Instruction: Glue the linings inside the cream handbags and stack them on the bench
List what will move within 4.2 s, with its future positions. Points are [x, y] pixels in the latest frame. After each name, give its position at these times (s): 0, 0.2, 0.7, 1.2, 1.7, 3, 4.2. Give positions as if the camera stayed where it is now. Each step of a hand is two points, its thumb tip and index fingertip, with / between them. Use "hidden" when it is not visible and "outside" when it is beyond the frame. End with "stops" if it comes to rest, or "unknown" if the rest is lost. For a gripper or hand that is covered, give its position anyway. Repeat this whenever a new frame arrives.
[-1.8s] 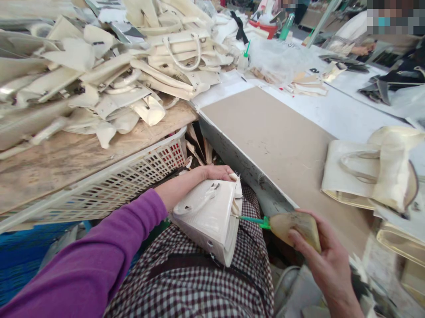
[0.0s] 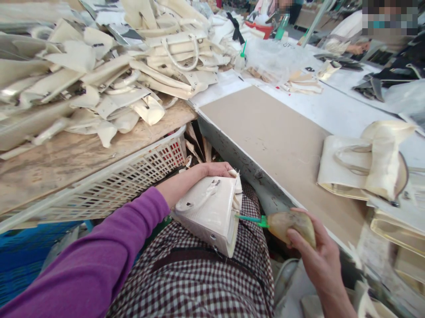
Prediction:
cream handbag with lining: [211, 210] [211, 211] [210, 209] [215, 180] [212, 183] [209, 190] [207, 193]
glue bottle with green nozzle: [290, 227] [288, 225] [295, 243] [317, 245] [291, 224] [282, 229] [282, 231]
left hand: [233, 185]/[232, 184] [232, 186]/[231, 183] [233, 184]/[231, 183] [223, 171]/[230, 175] [217, 177]/[223, 182] [216, 185]/[221, 191] [217, 193]/[222, 200]
right hand: [289, 229]/[293, 214] [285, 228]/[291, 213] [297, 242]/[290, 223] [323, 245]/[315, 232] [290, 222]/[297, 217] [282, 223]/[286, 219] [283, 228]/[287, 224]

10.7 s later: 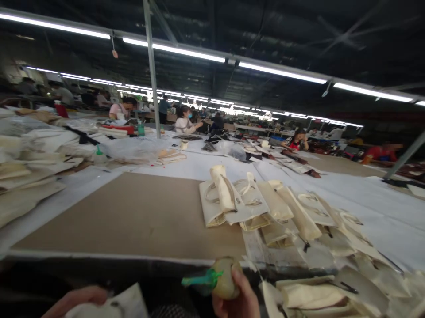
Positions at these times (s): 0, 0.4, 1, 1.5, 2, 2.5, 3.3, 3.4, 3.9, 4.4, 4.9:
glue bottle with green nozzle: [226, 278] [227, 295] [218, 304] [214, 298] outside outside [211, 311] [212, 314] outside outside [240, 306]
right hand: [236, 266]/[227, 270] [235, 277]/[227, 286] [213, 306]/[220, 282] [209, 303]/[216, 275] outside/[211, 297] outside/[213, 306] [205, 317]/[216, 290] outside/[217, 291] outside/[215, 299] outside [240, 304]/[239, 301]

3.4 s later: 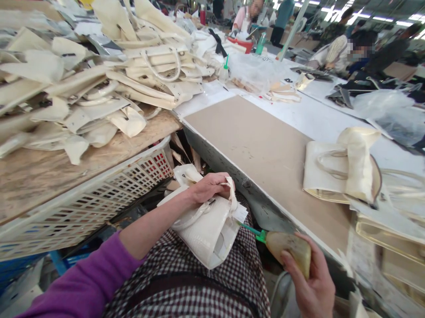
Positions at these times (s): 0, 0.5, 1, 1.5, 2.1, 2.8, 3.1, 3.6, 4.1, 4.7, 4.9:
cream handbag with lining: [209, 224] [208, 223] [207, 223] [202, 200] [150, 251] [147, 246] [147, 245] [149, 245] stops
glue bottle with green nozzle: [288, 249] [286, 254] [283, 278] [323, 275] [276, 261] [253, 228] [253, 229] [254, 232] [255, 242] [257, 238] [255, 244]
left hand: [231, 190]/[232, 195] [233, 190]/[233, 196] [225, 190]/[230, 195] [206, 184]/[214, 181] [163, 258]/[167, 261] [169, 252]/[166, 257] [169, 252]/[166, 256] [170, 248]/[166, 256] [170, 251]/[167, 254] [168, 244]/[166, 247] [167, 245]/[164, 247]
right hand: [285, 250]/[295, 239] [284, 256]/[290, 242] [281, 274]/[285, 259] [327, 276]/[320, 269] [273, 263]/[279, 244] [249, 231]/[256, 216] [250, 232]/[255, 217] [250, 235]/[257, 219] [251, 242]/[256, 227] [255, 237]/[256, 228] [255, 241]/[257, 232]

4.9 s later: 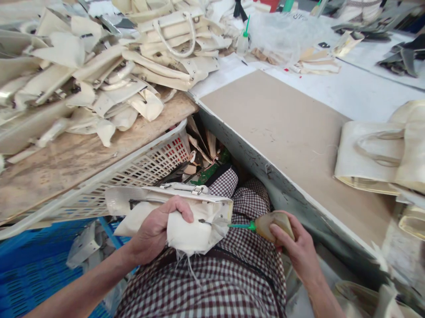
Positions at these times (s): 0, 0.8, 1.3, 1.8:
glue bottle with green nozzle: [274, 227] [270, 245] [276, 238] [273, 240]
right hand: [274, 224]/[275, 215] [270, 238]/[267, 236] [273, 234]/[276, 226] [273, 236]/[276, 228]

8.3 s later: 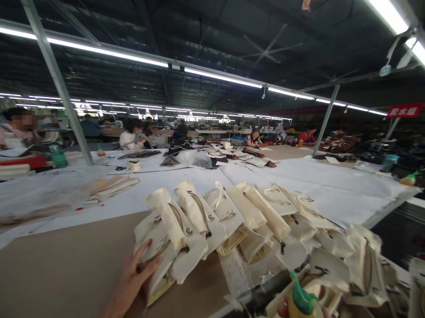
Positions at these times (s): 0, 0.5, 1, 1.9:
cream handbag with lining: [166, 243] [178, 231] [180, 228] [178, 238]
left hand: [155, 254]/[149, 241] [170, 245]/[165, 233] [171, 248]/[167, 233] [137, 265]/[151, 235]

